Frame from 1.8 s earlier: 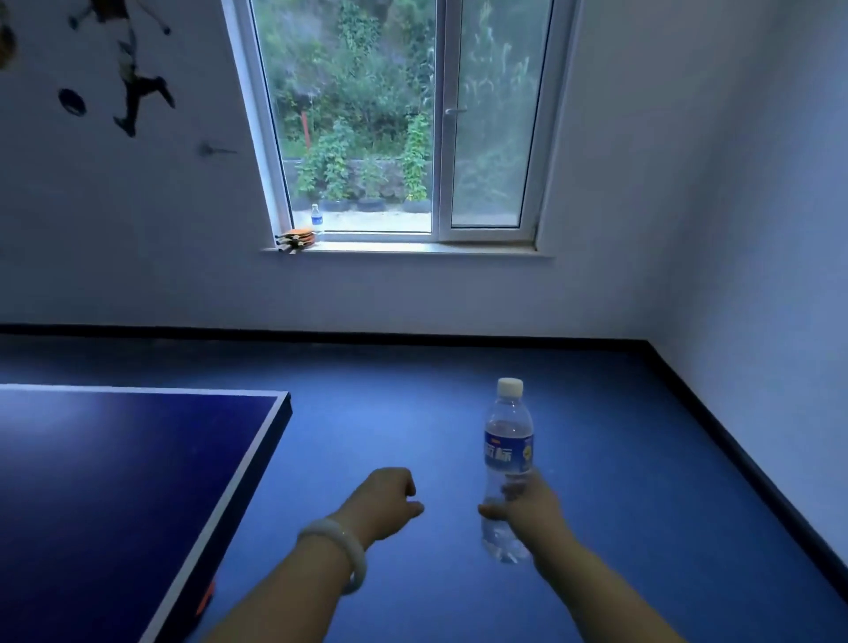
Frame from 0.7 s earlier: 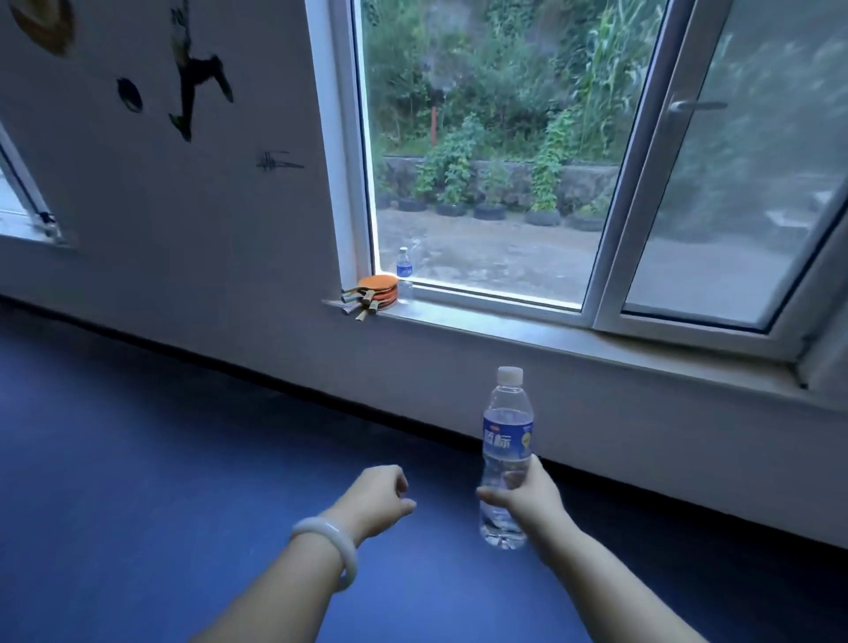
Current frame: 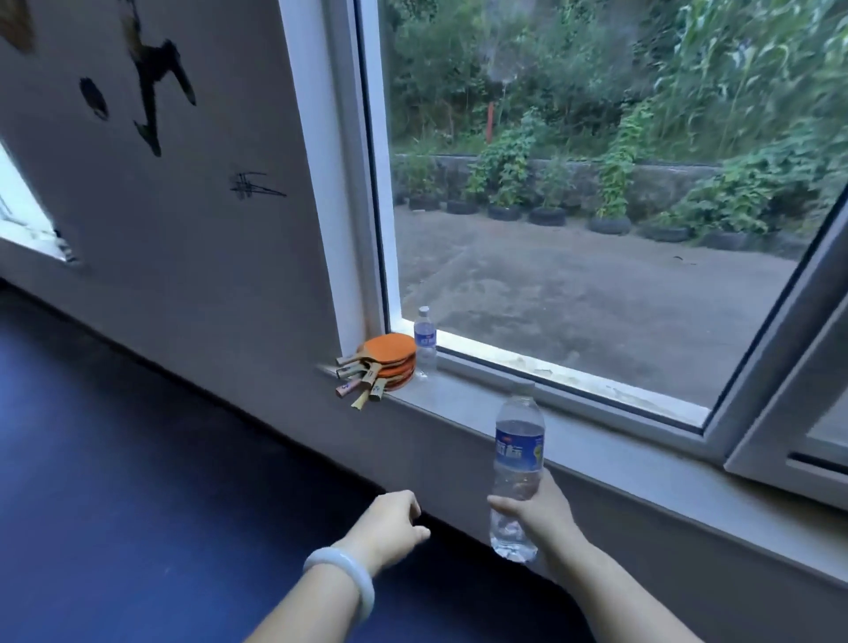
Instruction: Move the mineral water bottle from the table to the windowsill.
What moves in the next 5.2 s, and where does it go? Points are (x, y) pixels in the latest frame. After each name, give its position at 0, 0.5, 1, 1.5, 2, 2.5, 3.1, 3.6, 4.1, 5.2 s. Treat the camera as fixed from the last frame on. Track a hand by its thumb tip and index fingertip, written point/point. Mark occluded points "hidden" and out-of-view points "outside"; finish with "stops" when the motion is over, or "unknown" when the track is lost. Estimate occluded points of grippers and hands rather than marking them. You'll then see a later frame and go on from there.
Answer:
clear water bottle with blue label: (518, 469) (467, 367) (451, 338) (442, 347) (446, 347) (446, 348) hidden hidden hidden hidden
left hand: (427, 529)/(418, 518) (418, 404)/(412, 400) (417, 379)/(412, 378) (413, 386)/(406, 385) (409, 386)/(404, 386) (406, 376)/(401, 376) (240, 348)/(229, 349) (20, 323)/outside outside outside
right hand: (489, 506)/(509, 475) (452, 395)/(467, 387) (441, 369)/(450, 358) (436, 376)/(447, 364) (442, 377)/(455, 373) (435, 381)/(433, 378) (270, 325)/(268, 320) (75, 287)/(79, 289) (13, 263)/(22, 257) outside

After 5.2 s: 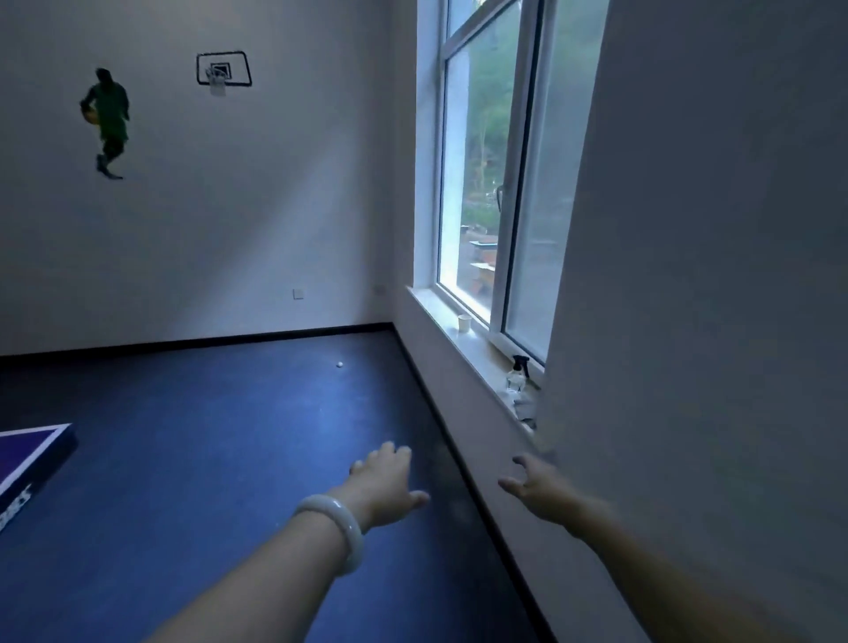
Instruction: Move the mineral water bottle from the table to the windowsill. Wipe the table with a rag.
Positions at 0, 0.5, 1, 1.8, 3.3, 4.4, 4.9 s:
clear spray bottle with black trigger: (517, 378) (517, 378) (517, 378) (517, 378) (437, 366) (87, 519) outside
gray rag: (527, 414) (527, 414) (527, 414) (535, 407) (477, 388) (147, 451) outside
left hand: (429, 494)/(406, 458) (424, 382)/(414, 370) (452, 367)/(450, 362) (474, 385)/(473, 384) (443, 365)/(441, 363) (88, 507)/(98, 511) outside
right hand: (502, 476)/(517, 455) (462, 378)/(476, 375) (488, 380)/(502, 385) (522, 402)/(540, 401) (479, 381)/(479, 382) (139, 443)/(145, 449) outside

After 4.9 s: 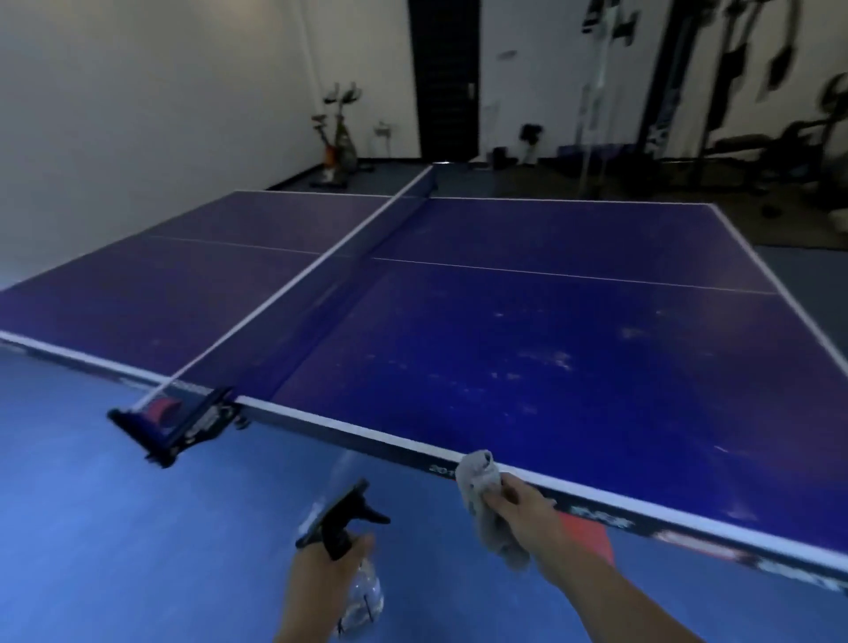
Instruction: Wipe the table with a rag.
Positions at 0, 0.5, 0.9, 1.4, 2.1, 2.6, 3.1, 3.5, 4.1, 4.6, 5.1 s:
clear spray bottle with black trigger: (348, 566) (231, 515) (197, 475) (199, 423) (209, 410) (209, 419) (196, 422) (199, 401) (206, 398) (211, 418) (210, 416)
gray rag: (488, 505) (311, 432) (259, 403) (252, 372) (254, 361) (249, 370) (253, 369) (256, 367) (260, 363) (263, 361) (281, 361)
left hand: (366, 554)/(381, 514) (253, 497)/(247, 464) (217, 451)/(214, 456) (216, 412)/(214, 392) (230, 401)/(234, 383) (227, 408)/(234, 387) (212, 414)/(231, 391) (215, 393)/(235, 363) (219, 389)/(232, 375) (222, 414)/(240, 393) (225, 410)/(234, 387)
right hand: (485, 491)/(476, 492) (314, 425)/(305, 429) (259, 403)/(266, 405) (255, 381)/(254, 382) (261, 375)/(255, 373) (257, 388)/(251, 383) (259, 383)/(258, 381) (261, 381)/(261, 379) (269, 380)/(267, 372) (273, 382)/(271, 369) (294, 379)/(288, 369)

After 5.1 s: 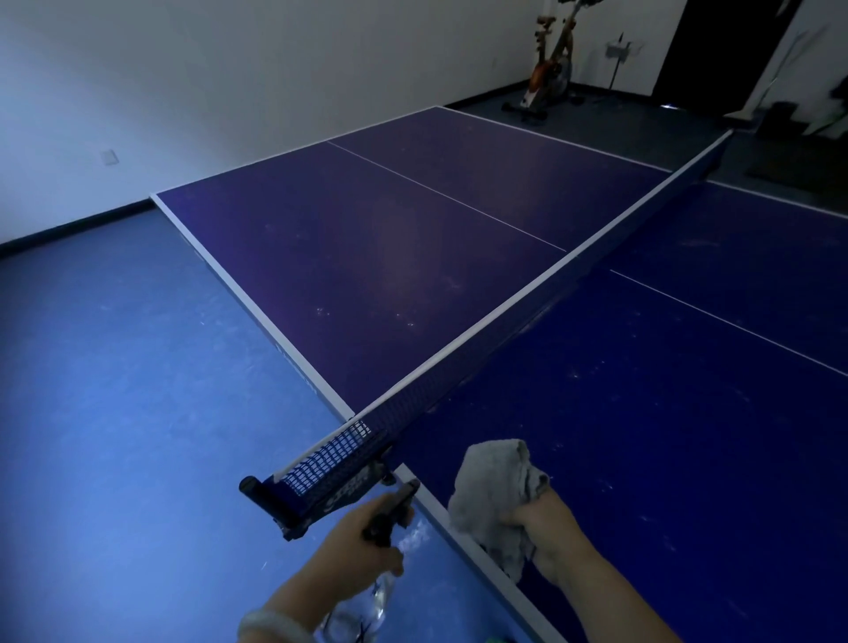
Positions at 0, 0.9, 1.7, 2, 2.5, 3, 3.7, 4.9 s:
clear spray bottle with black trigger: (371, 565) (341, 592) (335, 579) (340, 572) (351, 542) (409, 426) (429, 422) (424, 428)
gray rag: (496, 501) (460, 474) (446, 454) (477, 406) (480, 404) (510, 417) (509, 454) (586, 539)
left hand: (394, 560)/(413, 513) (368, 576)/(366, 522) (360, 567)/(355, 514) (362, 560)/(359, 514) (384, 521)/(371, 491) (439, 420)/(428, 390) (452, 444)/(427, 404) (504, 476)/(485, 447)
right hand: (500, 518)/(492, 492) (438, 519)/(434, 480) (420, 467)/(426, 439) (451, 403)/(472, 378) (458, 405)/(476, 379) (487, 421)/(499, 389) (491, 451)/(504, 420) (559, 533)/(573, 496)

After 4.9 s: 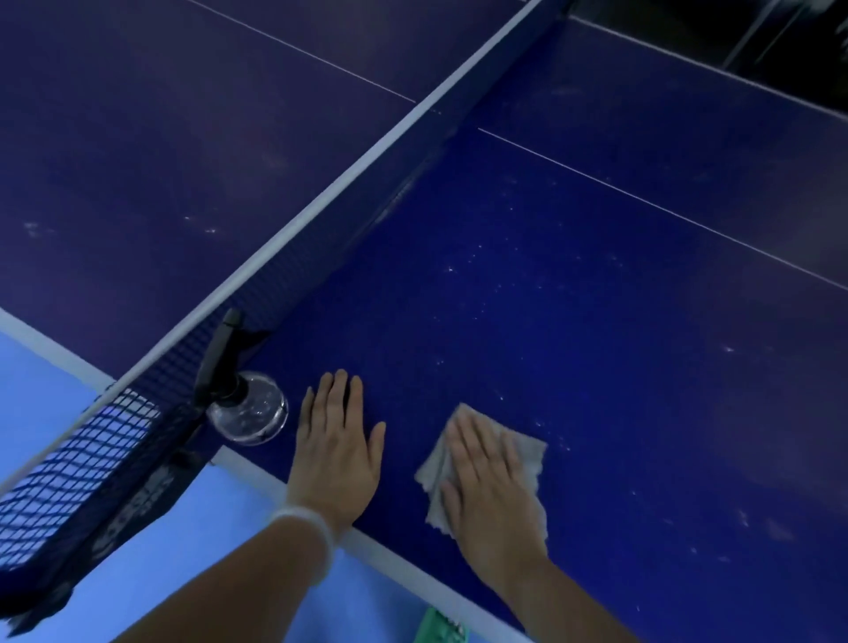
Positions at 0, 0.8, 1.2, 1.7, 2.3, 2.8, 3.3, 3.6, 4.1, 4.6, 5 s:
gray rag: (481, 471) (555, 362) (442, 281) (465, 350) (551, 433) (523, 528) (527, 575) (610, 617) outside (771, 629) (663, 536)
left hand: (376, 422)/(347, 387) (378, 422)/(352, 386) (379, 424)/(354, 387) (379, 418)/(352, 386) (378, 421)/(347, 386) (375, 424)/(348, 385) (377, 424)/(347, 383) (378, 430)/(356, 386) (562, 501)/(535, 445) (560, 502)/(530, 448) (562, 501)/(529, 449)
right hand: (450, 474)/(462, 422) (531, 347)/(558, 323) (425, 289)/(424, 251) (442, 353)/(441, 314) (519, 452)/(528, 402) (487, 522)/(505, 473) (488, 572)/(510, 520) (574, 598)/(598, 551) outside/(749, 621) (731, 603)/(756, 555) (633, 536)/(641, 484)

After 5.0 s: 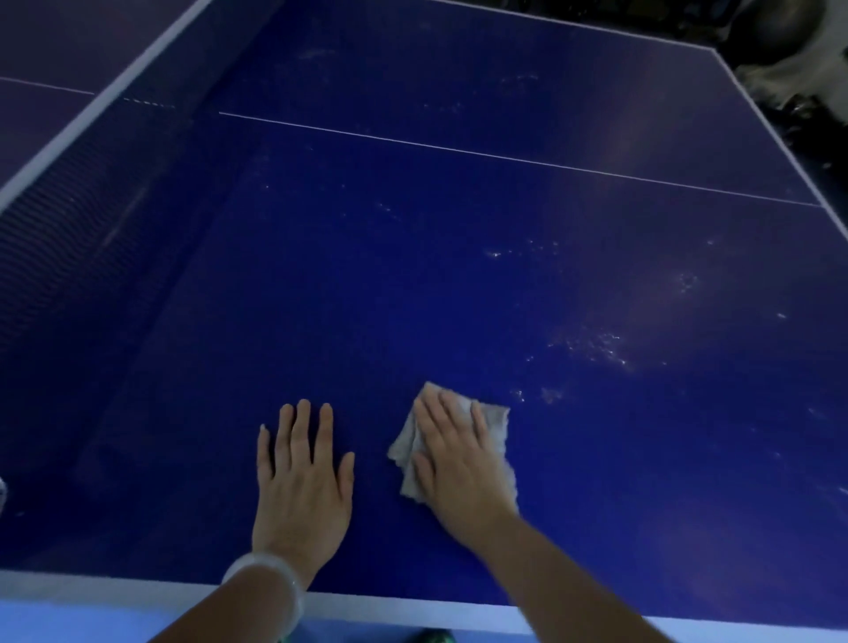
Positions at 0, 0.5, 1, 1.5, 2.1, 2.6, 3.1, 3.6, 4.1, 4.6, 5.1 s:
gray rag: (452, 444) (421, 458) (431, 475) (471, 531) (586, 555) (737, 571) (719, 512) (701, 469) (662, 425) (546, 365) (698, 410)
left hand: (345, 454)/(317, 417) (343, 450)/(317, 419) (342, 455)/(319, 417) (343, 458)/(320, 420) (437, 462)/(420, 412) (507, 442)/(473, 401) (510, 440)/(472, 400) (523, 433)/(478, 393) (512, 436)/(474, 397) stops
right hand: (426, 456)/(427, 406) (391, 469)/(395, 420) (402, 477)/(415, 429) (437, 520)/(465, 471) (552, 541)/(578, 503) (701, 565)/(708, 520) (683, 508)/(694, 460) (670, 461)/(684, 417) (639, 418)/(638, 385) (523, 358)/(532, 320) (680, 389)/(708, 373)

